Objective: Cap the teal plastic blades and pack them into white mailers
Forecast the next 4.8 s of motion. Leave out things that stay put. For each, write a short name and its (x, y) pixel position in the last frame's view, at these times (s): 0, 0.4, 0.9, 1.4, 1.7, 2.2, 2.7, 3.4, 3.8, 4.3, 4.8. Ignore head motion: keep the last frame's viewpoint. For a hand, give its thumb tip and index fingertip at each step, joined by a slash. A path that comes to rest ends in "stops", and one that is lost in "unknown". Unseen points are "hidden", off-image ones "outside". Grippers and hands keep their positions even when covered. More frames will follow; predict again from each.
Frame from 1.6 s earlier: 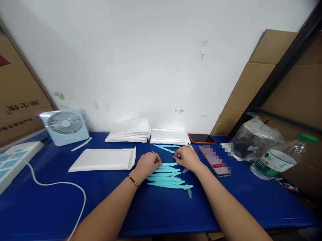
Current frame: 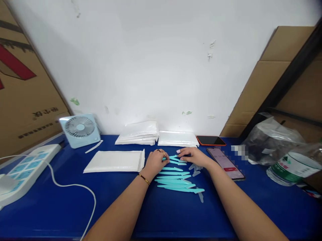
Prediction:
teal plastic blade: (172, 169) (173, 168) (174, 156) (174, 155) (175, 155) hidden hidden hidden hidden hidden hidden
teal plastic blade: hidden hidden (174, 173) (174, 173) (174, 173) (176, 174) (176, 167) (176, 167) (177, 165) (176, 165) hidden
clear plastic blade cap: hidden (191, 167) (186, 153) (184, 153) (182, 154) hidden hidden hidden hidden hidden hidden
left hand: (168, 161)/(168, 161) (172, 170)/(172, 168) (172, 158)/(171, 160) (171, 157)/(169, 159) (172, 158)/(170, 159) (175, 170)/(173, 167) (168, 168)/(171, 169) (167, 166)/(169, 168) (167, 165)/(169, 167) (169, 165)/(170, 167) (175, 175)/(175, 175)
right hand: (182, 159)/(179, 157) (193, 168)/(191, 166) (189, 152)/(187, 150) (188, 153)/(186, 150) (184, 154)/(184, 155) (193, 160)/(193, 161) (192, 163)/(188, 165) (186, 167)/(184, 168) (189, 165)/(187, 167) (186, 166)/(183, 167) (195, 171)/(194, 170)

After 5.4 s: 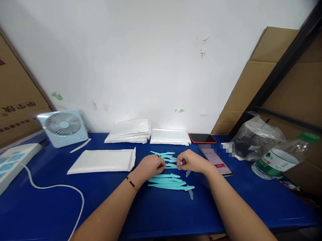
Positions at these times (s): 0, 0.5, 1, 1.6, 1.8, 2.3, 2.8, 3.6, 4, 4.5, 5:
teal plastic blade: hidden (168, 172) (168, 167) (165, 162) (166, 160) (167, 158) hidden hidden hidden hidden hidden
teal plastic blade: hidden hidden hidden hidden (163, 179) (163, 179) (167, 166) (166, 156) (168, 156) hidden hidden
teal plastic blade: hidden hidden hidden hidden hidden hidden (167, 182) (167, 182) (167, 182) (170, 179) (168, 168)
clear plastic blade cap: hidden hidden hidden hidden hidden hidden (185, 158) (177, 151) (172, 156) hidden hidden
left hand: (163, 166)/(162, 170) (163, 174)/(162, 172) (162, 169)/(162, 168) (160, 162)/(160, 163) (159, 161)/(159, 163) (162, 160)/(162, 157) (163, 167)/(163, 168) (164, 158)/(162, 159) (164, 158)/(163, 159) (168, 182)/(166, 179) (164, 167)/(163, 169)
right hand: (181, 168)/(179, 170) (190, 175)/(188, 173) (181, 168)/(177, 170) (178, 169)/(176, 166) (180, 162)/(178, 163) (179, 157)/(175, 157) (187, 158)/(184, 157) (179, 150)/(181, 150) (175, 155)/(175, 154) (187, 165)/(187, 165) (184, 168)/(184, 168)

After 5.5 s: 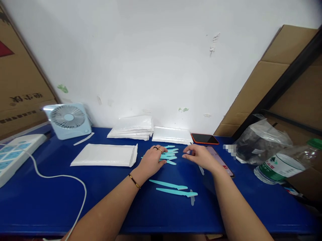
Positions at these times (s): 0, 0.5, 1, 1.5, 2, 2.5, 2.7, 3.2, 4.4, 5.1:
bunch of teal plastic blades: (166, 154) (166, 154) (166, 154) (166, 154) (166, 154) (166, 154) (166, 154) (166, 154) (166, 158) (165, 168)
teal plastic blade: (169, 185) (170, 172) (170, 170) (170, 169) (171, 169) hidden hidden hidden hidden hidden
teal plastic blade: (177, 192) (177, 192) (177, 192) (177, 192) (177, 192) (179, 191) (173, 179) (165, 155) hidden hidden
clear plastic blade cap: (193, 199) (193, 199) (193, 199) (193, 199) (193, 199) (193, 199) (193, 198) (179, 181) hidden hidden
clear plastic blade cap: (202, 170) (196, 166) (184, 170) (184, 171) (180, 171) hidden hidden hidden hidden hidden
left hand: (166, 161)/(167, 155) (167, 172)/(167, 169) (165, 167)/(165, 169) (164, 167)/(164, 169) (164, 167)/(164, 169) (176, 197)/(176, 185) (165, 179)/(164, 180) (165, 160)/(161, 161) (167, 175)/(164, 145) (166, 167)/(166, 161)
right hand: (184, 157)/(185, 154) (192, 163)/(192, 161) (191, 172)/(189, 171) (191, 171)/(187, 173) (188, 173)/(185, 173) (196, 186)/(188, 178) (195, 196)/(185, 184) (184, 184)/(180, 175) (172, 167)/(171, 165) (177, 164)/(172, 160)

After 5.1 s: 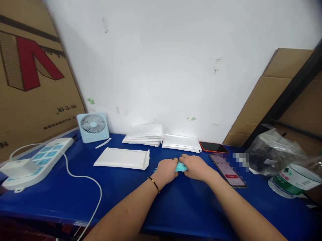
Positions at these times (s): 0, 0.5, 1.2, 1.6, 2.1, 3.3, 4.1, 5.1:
white padded mailer: (122, 159) (122, 159) (122, 159) (122, 159) (122, 159) (139, 162) (159, 168) (191, 194)
bunch of teal plastic blades: (180, 167) (175, 162) (186, 175) (192, 186) (187, 181) (180, 166) (181, 166) hidden
left hand: (177, 171)/(176, 165) (183, 165)/(182, 163) (180, 172)/(181, 166) (184, 170)/(183, 172) (182, 175)/(180, 176) (151, 172)/(157, 160) (177, 174)/(180, 162) (180, 205)/(192, 165)
right hand: (187, 169)/(183, 165) (171, 147)/(170, 152) (188, 180)/(185, 177) (185, 195)/(182, 193) (189, 188)/(188, 186) (189, 168)/(187, 168) (183, 164)/(176, 154) (211, 201)/(208, 204)

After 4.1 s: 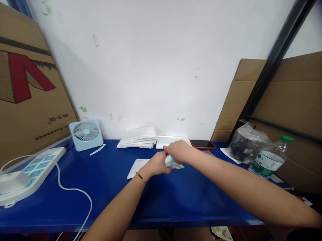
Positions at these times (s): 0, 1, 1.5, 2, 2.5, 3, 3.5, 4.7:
white padded mailer: (153, 166) (179, 181) (169, 190) (141, 137) (140, 133) (141, 129) stops
white padded mailer: (173, 140) (173, 140) (173, 140) (173, 140) (173, 140) (170, 140) (169, 163) (172, 154)
left hand: (170, 170)/(172, 159) (172, 194)/(182, 159) (180, 223)/(188, 215) (142, 151)/(131, 135) (144, 140)/(142, 129) (144, 141)/(141, 129) (161, 168)/(164, 152) (158, 160)/(159, 152)
right hand: (175, 160)/(168, 153) (197, 185)/(195, 189) (190, 207)/(187, 206) (161, 134)/(163, 140) (156, 126)/(158, 126) (179, 144)/(174, 142) (181, 168)/(173, 166) (191, 150)/(187, 148)

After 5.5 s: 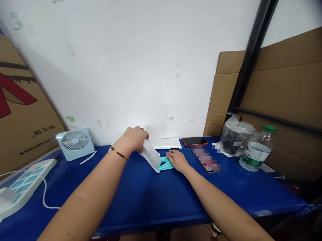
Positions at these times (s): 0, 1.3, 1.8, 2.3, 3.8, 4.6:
white padded mailer: (149, 155) (98, 176) stops
teal plastic blade: hidden hidden (161, 161) (162, 159) (157, 154) (155, 152)
left hand: (139, 150)/(147, 141) (152, 160)/(148, 155) (159, 163)/(160, 160) (157, 161)/(157, 159) (153, 156)/(154, 155) (159, 163)/(158, 162)
right hand: (168, 154)/(166, 154) (181, 145)/(176, 148) (173, 151)/(170, 151) (167, 157)/(167, 156) (169, 155)/(169, 154) (164, 162)/(164, 161)

